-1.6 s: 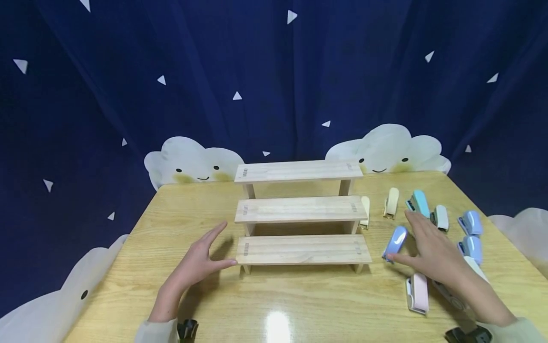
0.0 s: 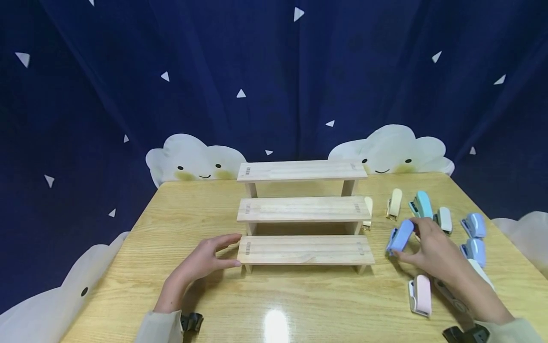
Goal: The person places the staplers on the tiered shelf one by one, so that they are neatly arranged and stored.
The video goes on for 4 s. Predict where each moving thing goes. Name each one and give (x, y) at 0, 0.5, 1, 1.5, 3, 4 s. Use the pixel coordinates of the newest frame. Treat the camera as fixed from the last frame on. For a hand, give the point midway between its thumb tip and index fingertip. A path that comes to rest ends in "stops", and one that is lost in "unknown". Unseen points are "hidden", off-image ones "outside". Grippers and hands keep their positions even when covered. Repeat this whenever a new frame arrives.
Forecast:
blue stapler: (401, 236) (403, 220) (393, 199) (363, 177) (272, 158) (259, 161)
right hand: (404, 236) (408, 222) (400, 200) (369, 179) (275, 158) (260, 161)

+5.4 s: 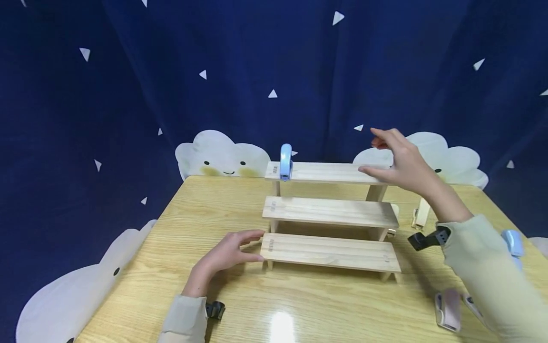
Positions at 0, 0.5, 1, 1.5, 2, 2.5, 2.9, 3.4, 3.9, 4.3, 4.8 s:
slim cream stapler: (395, 213) (395, 213) (395, 213) (395, 213) (395, 212) (397, 212) (403, 204) (417, 191) (420, 176) (399, 166) (364, 163)
right hand: (368, 151) (404, 169) (400, 196) (395, 209) (391, 218) (396, 214) (405, 206) (420, 192) (424, 176) (403, 167) (368, 162)

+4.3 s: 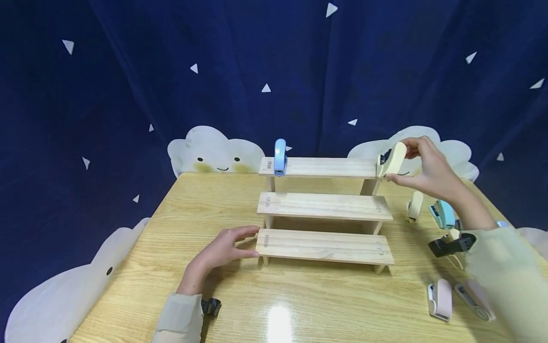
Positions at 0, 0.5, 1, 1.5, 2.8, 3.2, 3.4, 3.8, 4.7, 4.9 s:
slim cream stapler: (393, 160) (358, 157) (331, 155) (317, 156) (307, 156) stops
right hand: (396, 162) (362, 156) (335, 155) (320, 156) (311, 154) (336, 147) (357, 147) (391, 155) (415, 191) (416, 197)

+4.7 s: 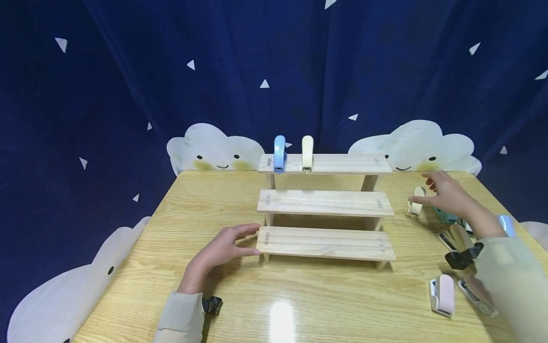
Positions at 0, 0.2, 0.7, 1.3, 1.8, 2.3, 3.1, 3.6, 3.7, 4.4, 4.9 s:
slim cream stapler: (416, 201) (416, 201) (416, 200) (413, 198) (415, 185) (417, 165) (372, 153) (350, 153) (348, 153) (338, 153) (337, 153)
right hand: (417, 187) (418, 193) (417, 201) (413, 200) (418, 186) (422, 164) (377, 151) (355, 152) (352, 153) (341, 153) (344, 151)

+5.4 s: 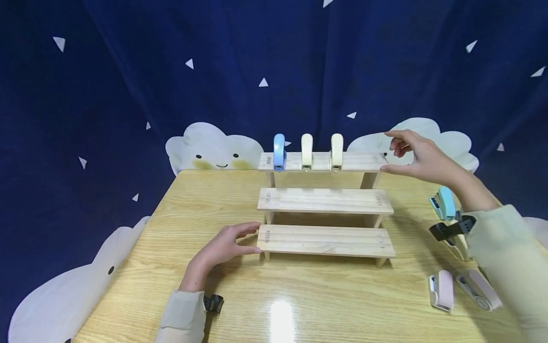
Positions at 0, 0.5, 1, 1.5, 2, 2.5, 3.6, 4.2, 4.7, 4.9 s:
pale yellow stapler: (456, 243) (456, 243) (456, 243) (456, 243) (459, 239) (455, 236) (427, 180) (387, 154) (369, 152) (366, 151)
right hand: (385, 153) (429, 174) (453, 210) (461, 235) (459, 238) (458, 236) (434, 181) (394, 153) (374, 151) (371, 151)

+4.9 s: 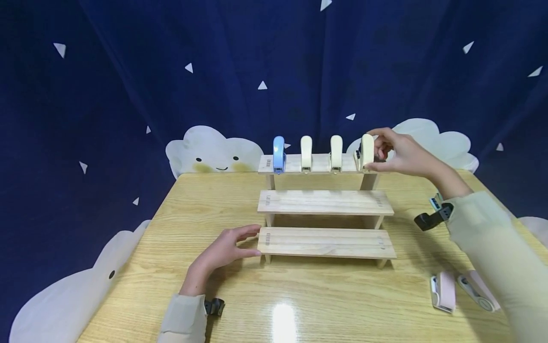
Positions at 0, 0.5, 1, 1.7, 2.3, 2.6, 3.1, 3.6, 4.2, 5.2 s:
teal stapler: (438, 203) (438, 203) (438, 203) (438, 203) (444, 202) (445, 202) (442, 204) (437, 195) (427, 181) (323, 191)
right hand: (370, 152) (366, 152) (391, 150) (438, 180) (446, 200) (446, 202) (443, 204) (442, 195) (433, 182) (328, 191)

